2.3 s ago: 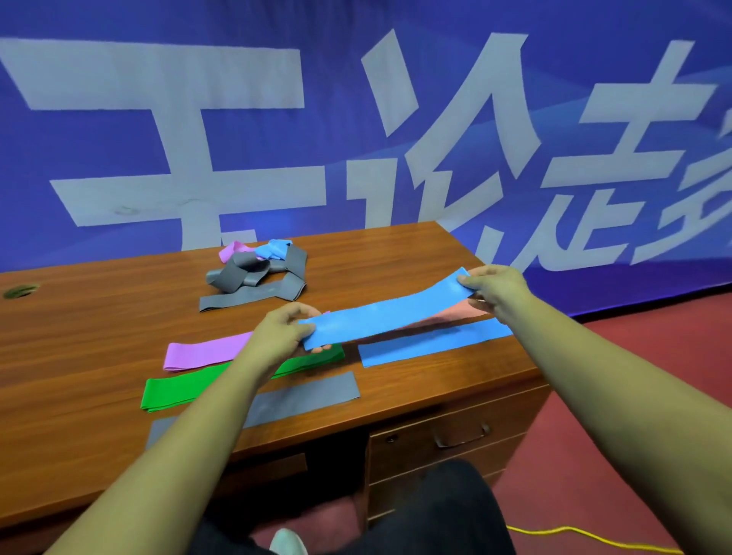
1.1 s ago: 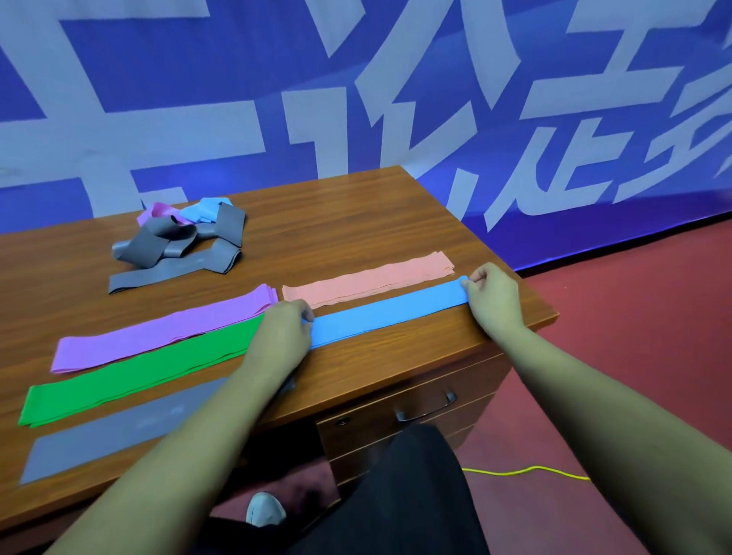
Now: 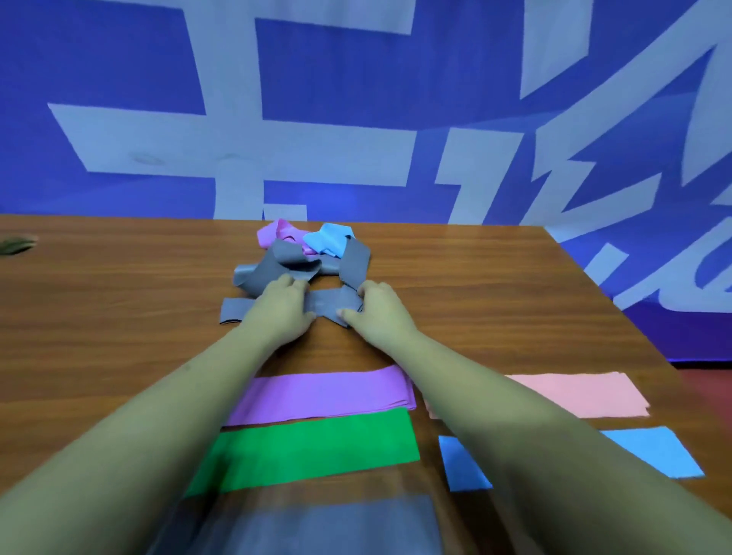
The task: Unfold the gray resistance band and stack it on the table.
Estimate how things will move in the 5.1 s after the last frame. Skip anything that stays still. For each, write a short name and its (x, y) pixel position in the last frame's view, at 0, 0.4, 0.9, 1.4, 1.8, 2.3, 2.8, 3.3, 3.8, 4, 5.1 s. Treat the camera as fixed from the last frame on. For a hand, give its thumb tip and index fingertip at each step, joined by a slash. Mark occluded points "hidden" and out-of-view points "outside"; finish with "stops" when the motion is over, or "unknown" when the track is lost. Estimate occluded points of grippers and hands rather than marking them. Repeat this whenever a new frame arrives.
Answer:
gray resistance band: (323, 303) (319, 294) (313, 312) (316, 342) (338, 388) (308, 461) (289, 523) (287, 529) (274, 541) (275, 533) (280, 533)
left hand: (316, 311)/(306, 289) (306, 312)/(310, 294) (323, 282)/(331, 282) (317, 382)/(292, 336) (301, 504)/(296, 440) (147, 534)/(172, 489) (141, 543)/(126, 527) (134, 547)/(142, 516) outside/(153, 529) outside/(149, 531) (245, 284)/(244, 261)
right hand: (341, 312)/(360, 300) (346, 278)/(343, 274) (358, 264)/(335, 238) (418, 268)/(377, 235) (463, 304)/(438, 269) (475, 408)/(456, 400) (439, 500)/(424, 483) (436, 512)/(420, 489) outside/(373, 514) outside/(378, 516) (299, 294)/(299, 292)

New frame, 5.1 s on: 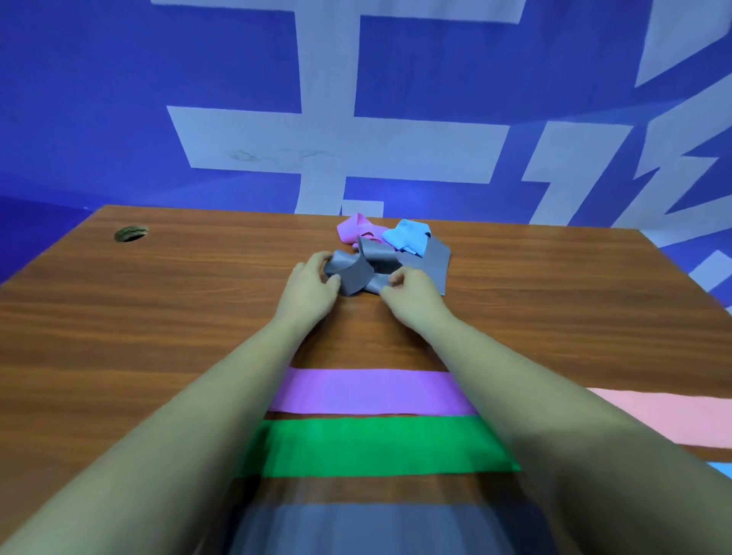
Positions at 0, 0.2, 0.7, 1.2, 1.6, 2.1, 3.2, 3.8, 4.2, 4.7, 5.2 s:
gray resistance band: (359, 270) (354, 264) (344, 285) (320, 287) (383, 281) (441, 311) (492, 369) (438, 448) (424, 423) (407, 408) (387, 489)
left hand: (335, 277)/(333, 255) (332, 274)/(335, 265) (319, 244)/(321, 242) (317, 164)/(311, 184) (364, 307)/(383, 292) (297, 258)/(286, 233) (426, 184)/(463, 216) (445, 208)/(452, 204) (468, 350)/(472, 329) outside/(343, 478) (232, 501)/(232, 490)
right hand: (388, 289)/(386, 288) (364, 267)/(375, 278) (357, 264)/(335, 252) (331, 213)/(338, 218) (468, 91)/(455, 83) (525, 267)/(548, 270) (502, 226)/(528, 213) (516, 167)/(507, 208) (449, 144)/(469, 179) (576, 247)/(585, 284) (542, 450)/(558, 473)

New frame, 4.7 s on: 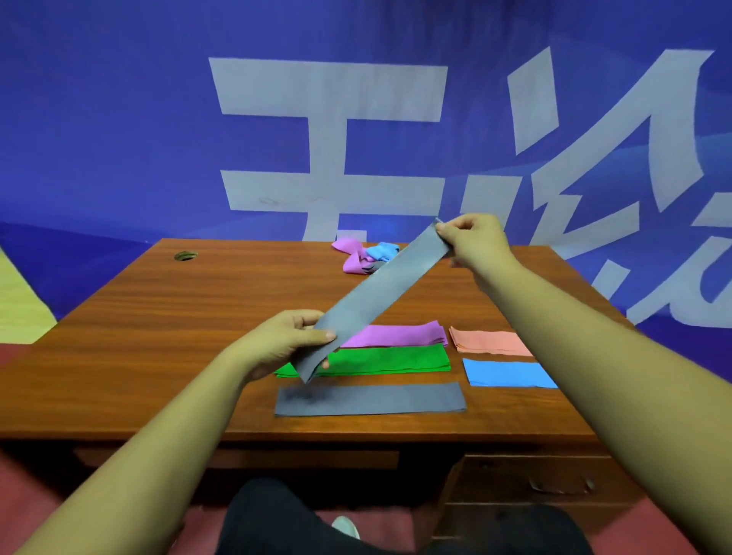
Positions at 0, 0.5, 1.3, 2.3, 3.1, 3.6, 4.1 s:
gray resistance band: (372, 298) (367, 366) (366, 397) (375, 399) stops
gray resistance band: (396, 265) (396, 265) (396, 265) (400, 265) (390, 240) (377, 248) (383, 302)
left hand: (342, 340)/(343, 335) (283, 370)/(283, 364) (283, 386)/(284, 373) (391, 284)/(393, 278) (394, 226)/(397, 227) (394, 234)/(394, 238) (315, 341)/(322, 338)
right hand: (440, 224)/(442, 237) (450, 340)/(454, 344) (453, 378)/(459, 365) (401, 286)/(404, 280) (422, 197)/(425, 201) (421, 204)/(426, 207) (456, 251)/(454, 244)

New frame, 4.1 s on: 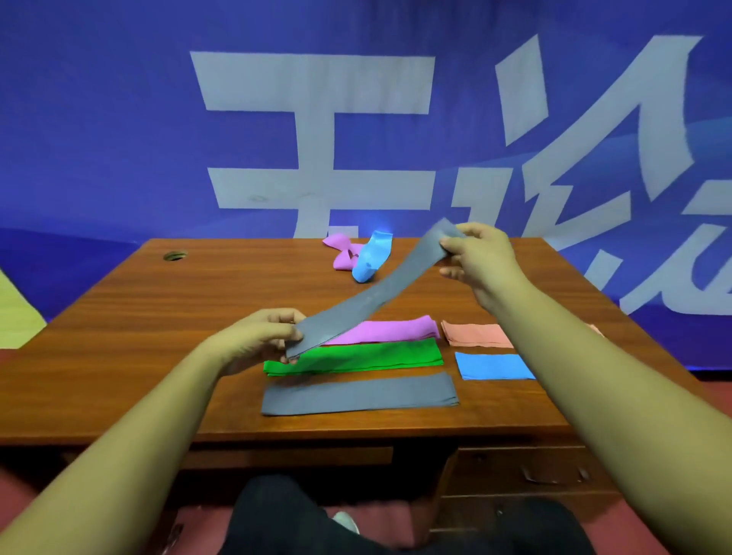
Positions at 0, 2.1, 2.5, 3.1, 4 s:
gray resistance band: (372, 298) (343, 395) (340, 394) (369, 387) (369, 387)
blue resistance band: (372, 256) (372, 256) (372, 256) (372, 256) (364, 231)
right hand: (444, 244)/(442, 237) (396, 405)/(390, 379) (397, 388)/(396, 371) (384, 280)/(390, 275) (377, 188)/(381, 194)

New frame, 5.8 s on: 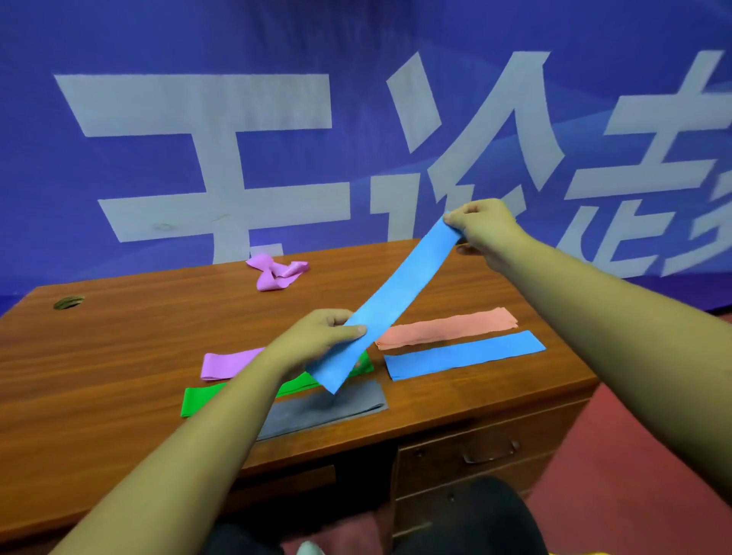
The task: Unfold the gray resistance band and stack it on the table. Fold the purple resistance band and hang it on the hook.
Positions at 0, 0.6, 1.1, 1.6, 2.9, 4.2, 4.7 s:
blue resistance band: (389, 303) (452, 347) (453, 354) (460, 353) (438, 354) stops
purple resistance band: (276, 272) (276, 272) (276, 272) (276, 272) (276, 274) (336, 243) (328, 237)
left hand: (364, 331)/(366, 337) (379, 352)/(382, 345) (385, 358)/(389, 345) (391, 357)/(390, 348) (266, 284)/(268, 279) (330, 262)/(335, 248) (296, 186)/(308, 188)
right hand: (446, 216)/(445, 225) (520, 312)/(524, 320) (516, 327)/(524, 334) (526, 332)/(533, 326) (280, 291)/(280, 283) (308, 149)/(305, 149) (334, 187)/(337, 217)

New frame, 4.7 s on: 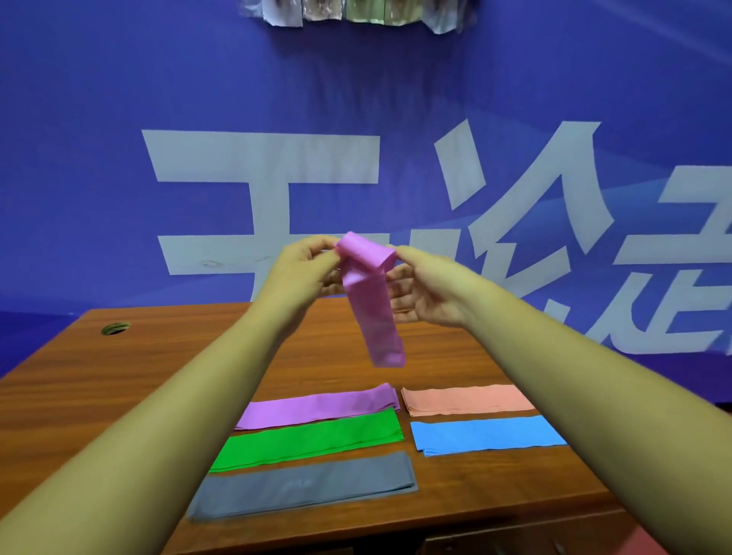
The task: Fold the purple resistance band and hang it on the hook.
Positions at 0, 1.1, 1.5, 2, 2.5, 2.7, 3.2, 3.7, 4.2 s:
purple resistance band: (369, 295) (356, 337) (338, 332) (328, 334) (310, 379) (306, 401) stops
left hand: (347, 251)/(358, 253) (343, 259)/(347, 259) (338, 274)/(348, 276) (316, 371)/(319, 371) (234, 392)/(235, 389) (233, 403)/(225, 400) (235, 411)/(229, 408) (237, 408)/(231, 407) (238, 409)/(221, 423)
right hand: (383, 252)/(384, 282) (356, 261)/(355, 258) (342, 256)/(344, 257) (370, 253)/(367, 256) (391, 346)/(393, 349) (381, 372)/(383, 375) (383, 379)/(390, 383) (386, 385)/(393, 387) (307, 423)/(305, 423)

